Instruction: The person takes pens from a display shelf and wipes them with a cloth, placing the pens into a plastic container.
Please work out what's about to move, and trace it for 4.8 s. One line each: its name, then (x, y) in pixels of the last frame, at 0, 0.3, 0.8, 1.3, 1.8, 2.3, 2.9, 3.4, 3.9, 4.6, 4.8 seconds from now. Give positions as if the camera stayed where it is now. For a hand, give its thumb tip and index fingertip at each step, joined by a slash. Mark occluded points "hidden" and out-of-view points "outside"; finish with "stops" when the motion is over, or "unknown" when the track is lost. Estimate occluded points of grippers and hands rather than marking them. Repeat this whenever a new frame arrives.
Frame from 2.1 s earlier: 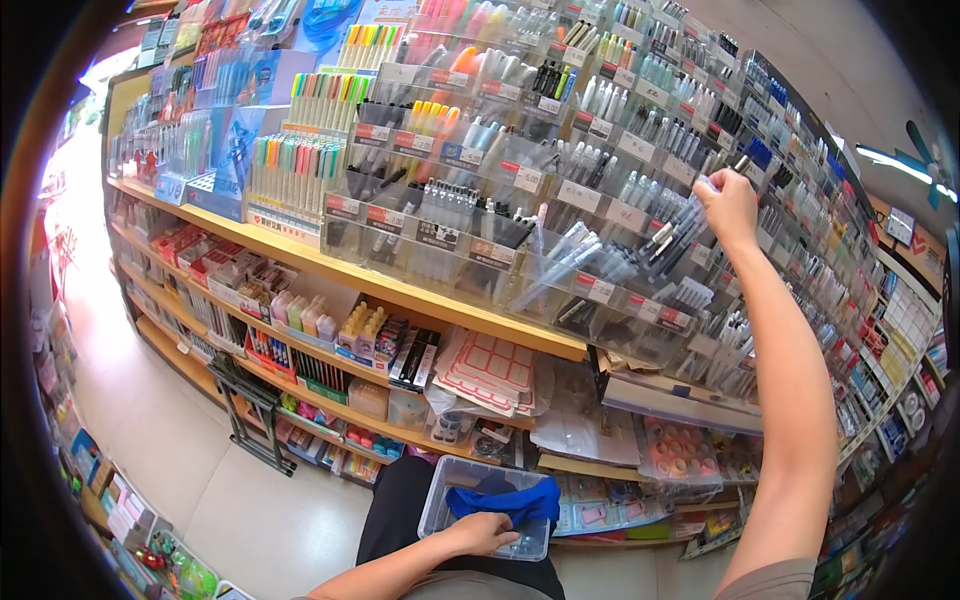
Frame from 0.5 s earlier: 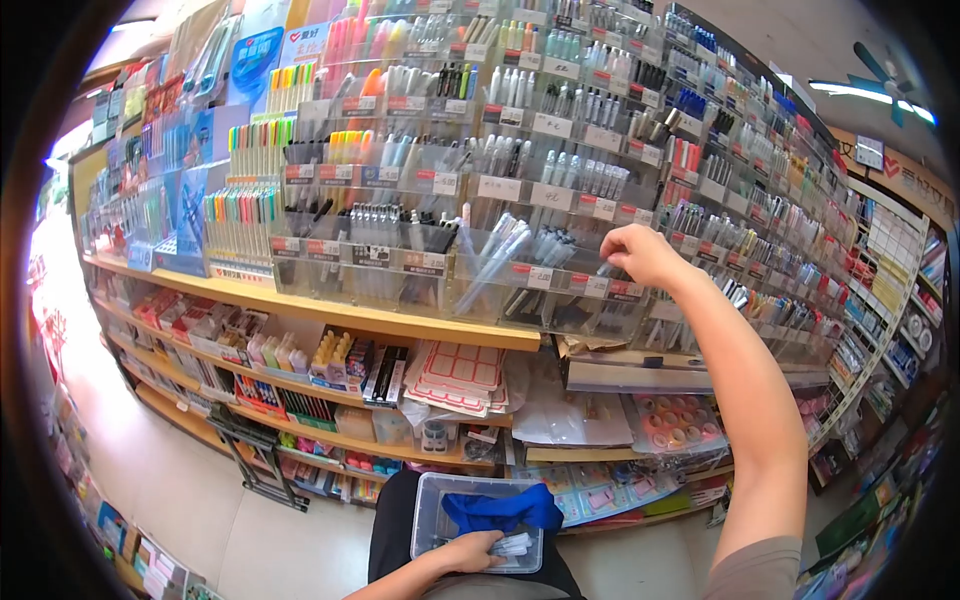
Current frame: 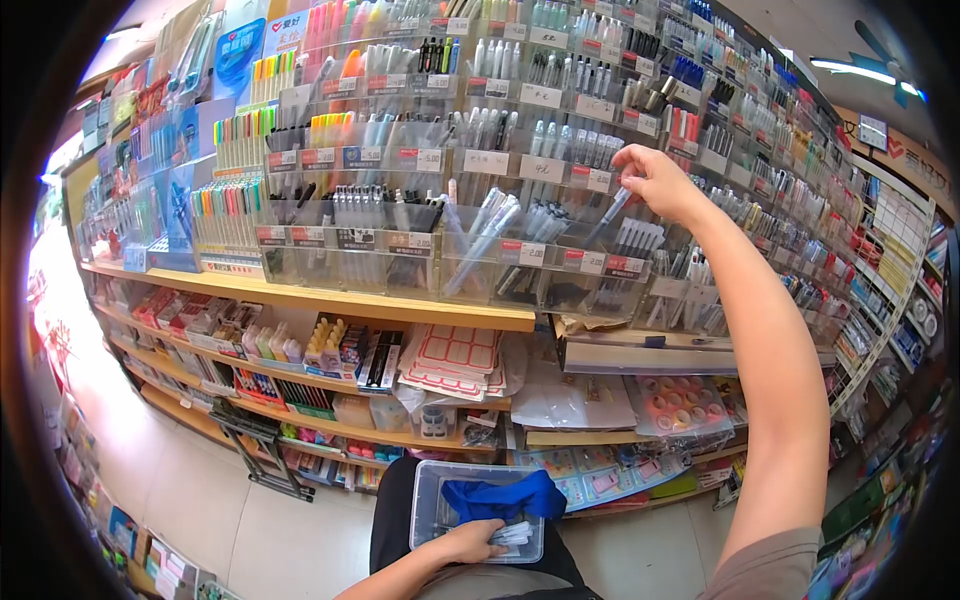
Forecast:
single clear gel pen: (609, 214) (601, 215) (578, 237) (589, 223) (589, 228) (585, 237) (588, 235) (593, 237) (590, 236) (594, 224) (608, 197)
right hand: (623, 183)/(616, 169) (609, 189)/(596, 173) (581, 217)/(576, 204) (598, 196)/(596, 182) (597, 199)/(593, 188) (589, 216)/(584, 205) (595, 218)/(592, 203) (600, 219)/(595, 205) (595, 211)/(592, 198) (609, 197)/(607, 184) (656, 172)/(657, 159)

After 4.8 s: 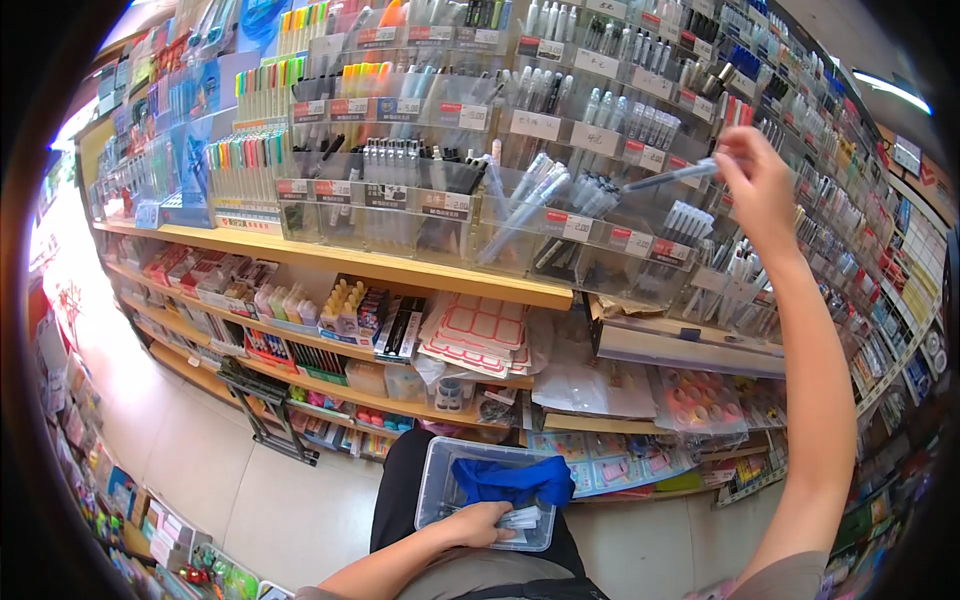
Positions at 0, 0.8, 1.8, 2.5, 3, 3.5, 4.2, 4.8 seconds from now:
bunch of clear gel pens: (514, 520) (478, 467) (457, 446) (447, 437) (451, 412) (456, 438) (481, 458) (462, 458)
single clear gel pen: (667, 177) (504, 464) (481, 430) (457, 420) (459, 401) (482, 428) (510, 453) (487, 453)
blue cloth: (514, 480) (514, 480) (512, 488) (498, 461) (510, 438) (511, 437) (521, 450) (503, 455)
left hand: (514, 534)/(511, 513) (498, 480)/(501, 480) (480, 451)/(477, 445) (464, 446)/(455, 435) (465, 425)/(453, 415) (478, 455)/(479, 450) (497, 476)/(498, 472) (484, 474)/(485, 467)
right hand: (720, 157)/(722, 145) (506, 440)/(513, 429) (496, 462)/(500, 458) (501, 437)/(507, 428) (515, 410)/(506, 414) (509, 421)/(503, 415) (534, 427)/(511, 429) (499, 441)/(486, 439)

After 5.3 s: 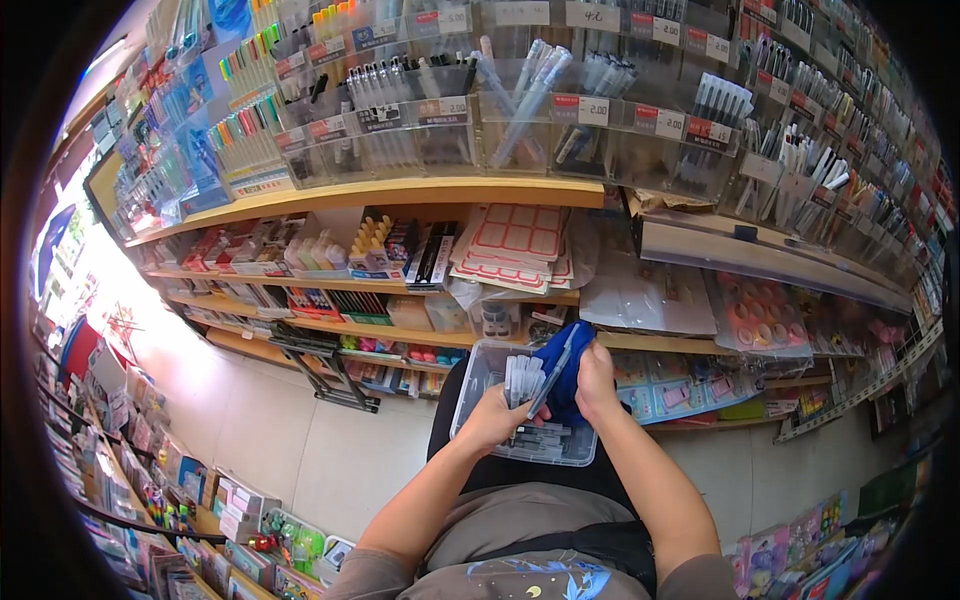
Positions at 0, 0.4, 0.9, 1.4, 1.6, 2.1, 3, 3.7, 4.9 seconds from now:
bunch of clear gel pens: (521, 384) (489, 380) (513, 382) (503, 380) (495, 381) (470, 372) (456, 372) (518, 378) (508, 376)
single clear gel pen: (549, 382) (534, 376) (557, 361) (555, 337) (538, 340) (501, 373) (512, 360) hidden hidden
blue cloth: (562, 369) (552, 373) (553, 374) (548, 378) (538, 384) (553, 401) (545, 379) (552, 385) (548, 374)
left hand: (541, 401)/(543, 400) (515, 386)/(517, 386) (535, 399)/(533, 396) (527, 393)/(527, 390) (523, 393)/(522, 389) (500, 372)/(501, 365) (475, 357)/(480, 348) (535, 391)/(531, 382) (530, 385)/(532, 390)
right hand: (580, 332)/(564, 336) (566, 340)/(565, 331) (558, 346)/(549, 342) (542, 358)/(534, 352) (524, 374)/(517, 369) (521, 393)/(512, 395) (560, 350)/(552, 340) (549, 350)/(547, 345) (553, 349)/(546, 335)

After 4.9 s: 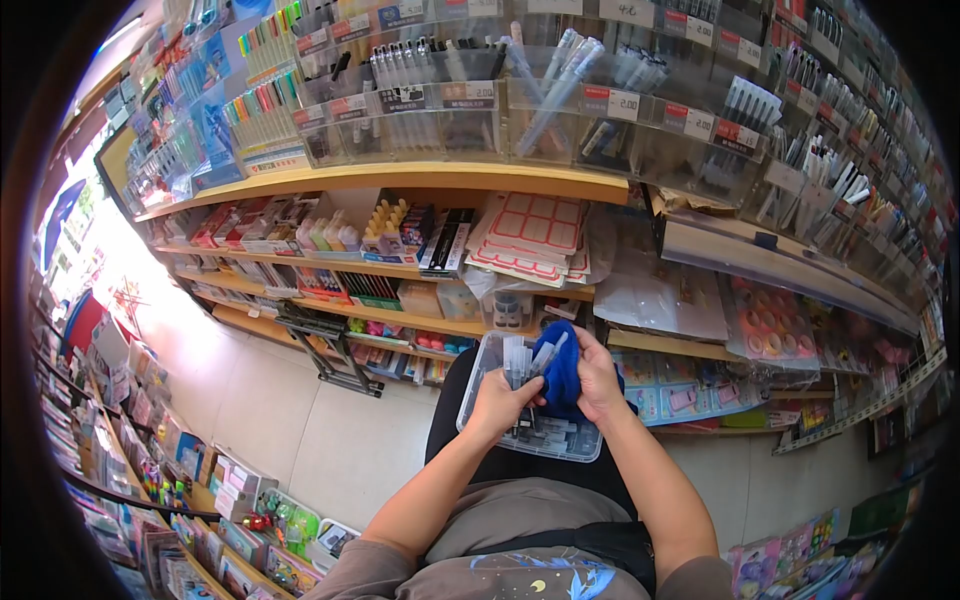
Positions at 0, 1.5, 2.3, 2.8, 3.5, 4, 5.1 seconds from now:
bunch of clear gel pens: (519, 369) (504, 362) (483, 355) (478, 353) (526, 369) (520, 369) (515, 366)
blue cloth: (559, 369) (576, 385) (579, 390) (553, 382) (562, 374) (556, 380) (563, 363)
left hand: (541, 380)/(542, 384) (526, 365)/(530, 359) (504, 351)/(513, 343) (502, 349)/(508, 342) (547, 386)/(544, 385) (545, 381)/(542, 388) (540, 374)/(541, 377)
right hand: (566, 344)/(560, 329) (541, 370)/(532, 369) (529, 388)/(532, 389) (554, 360)/(553, 361) (566, 342)/(551, 344) (551, 355)/(541, 350) (572, 341)/(565, 330)

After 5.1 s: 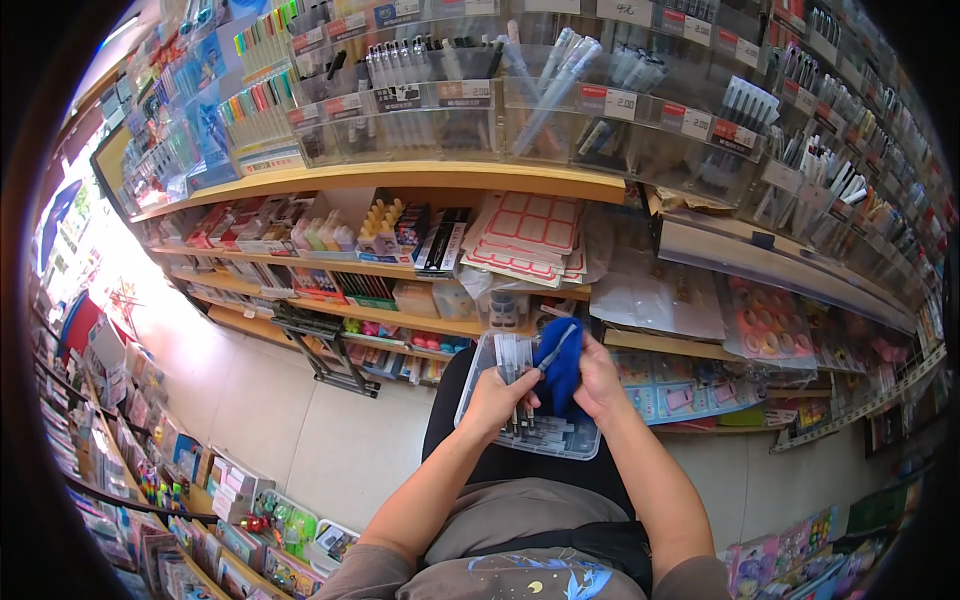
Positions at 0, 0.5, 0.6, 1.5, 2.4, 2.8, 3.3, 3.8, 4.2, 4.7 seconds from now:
bunch of clear gel pens: (511, 366) (510, 363) (508, 364) (510, 366) (488, 358) (482, 357) (497, 357) (525, 365) (519, 367) (513, 367)
blue cloth: (559, 363) (558, 366) (553, 373) (553, 379) (573, 388) (574, 390) (552, 374) (565, 372) stops
left hand: (537, 375)/(538, 377) (538, 372)/(538, 372) (537, 373)/(537, 374) (535, 377)/(537, 377) (513, 361)/(521, 356) (510, 359)/(515, 347) (524, 363)/(527, 354) (547, 381)/(548, 380) stops
right hand: (569, 341)/(561, 330) (564, 345)/(553, 339) (555, 353)/(543, 349) (543, 358)/(540, 350) (532, 376)/(521, 375) (529, 389)/(531, 385) (553, 348)/(541, 341) (572, 340)/(569, 329) (576, 335)/(576, 326) (571, 348)/(562, 337)

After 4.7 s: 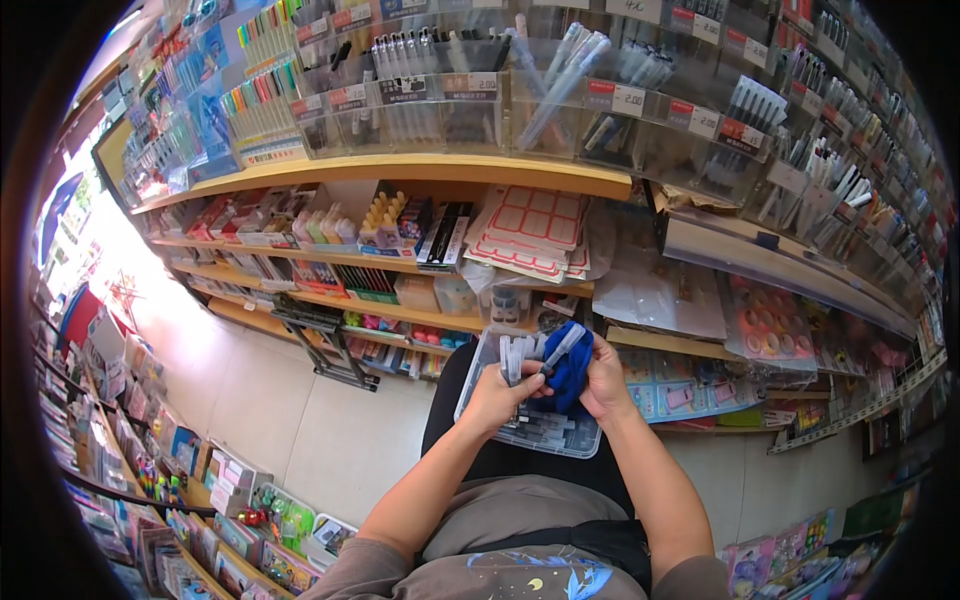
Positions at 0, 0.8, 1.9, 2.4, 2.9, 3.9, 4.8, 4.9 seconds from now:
bunch of clear gel pens: (514, 363) (511, 362) (476, 345) (483, 347) (498, 349) (531, 365) stops
blue cloth: (566, 367) (554, 373) (575, 386) (581, 387) (554, 375) (559, 377) stops
left hand: (542, 377)/(548, 374) (538, 371)/(542, 372) (496, 341)/(504, 337) (507, 347)/(516, 340) (521, 350)/(525, 344) (552, 384)/(545, 379) (552, 377)/(549, 382) (550, 376)/(547, 382)
right hand: (574, 345)/(565, 333) (551, 347)/(540, 346) (532, 375)/(537, 374) (528, 384)/(531, 381) (554, 342)/(551, 341) (550, 353)/(546, 337) (573, 336)/(565, 327) (563, 345)/(557, 331)

